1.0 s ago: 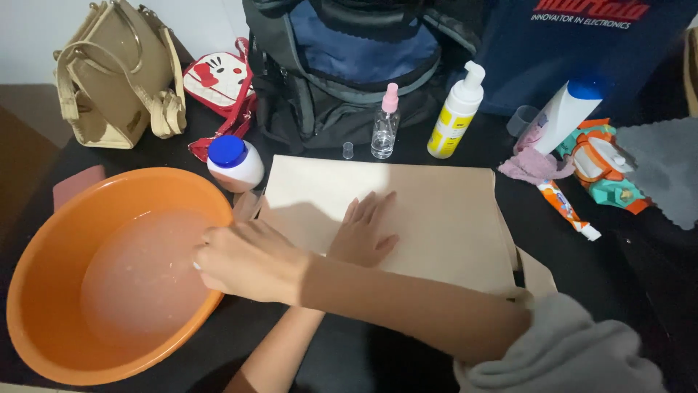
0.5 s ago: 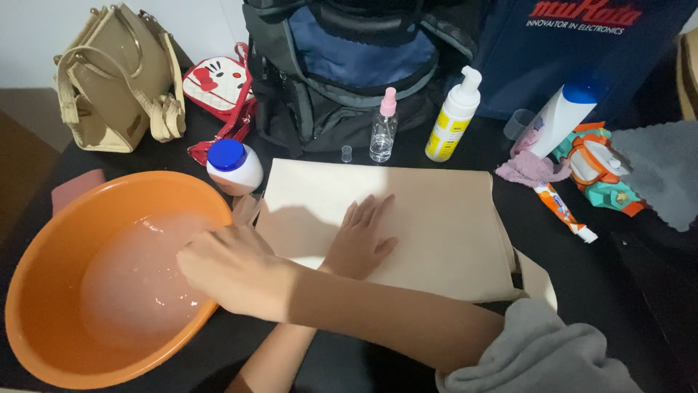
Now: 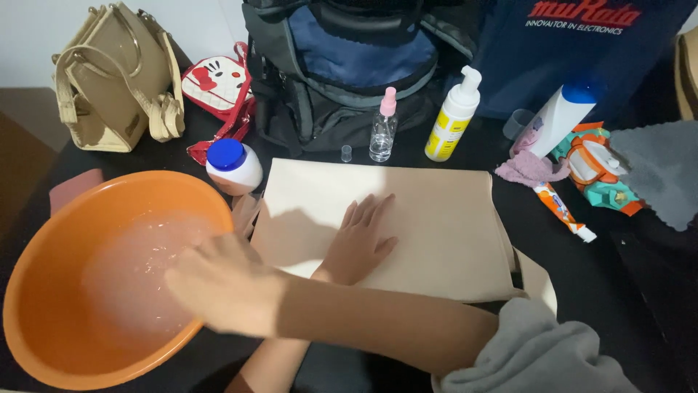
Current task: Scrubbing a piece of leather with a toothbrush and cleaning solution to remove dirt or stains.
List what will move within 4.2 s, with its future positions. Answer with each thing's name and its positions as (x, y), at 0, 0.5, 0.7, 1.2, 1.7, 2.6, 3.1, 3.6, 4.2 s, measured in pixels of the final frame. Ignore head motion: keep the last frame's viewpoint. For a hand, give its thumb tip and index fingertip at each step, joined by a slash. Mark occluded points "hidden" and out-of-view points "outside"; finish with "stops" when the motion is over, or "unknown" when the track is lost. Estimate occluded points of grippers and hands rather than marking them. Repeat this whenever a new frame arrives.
white and yellow toothbrush: hidden (153, 234) (159, 214) (238, 278) (224, 269) (234, 305) (255, 290) (617, 188) (594, 211)
right hand: (212, 290)/(202, 296) (182, 262)/(168, 244) (218, 258)/(184, 232) (276, 294)/(257, 280) (278, 296)/(251, 284) (273, 322)/(255, 314) (293, 274)/(271, 280) (651, 235)/(621, 235) (587, 263)/(585, 235)

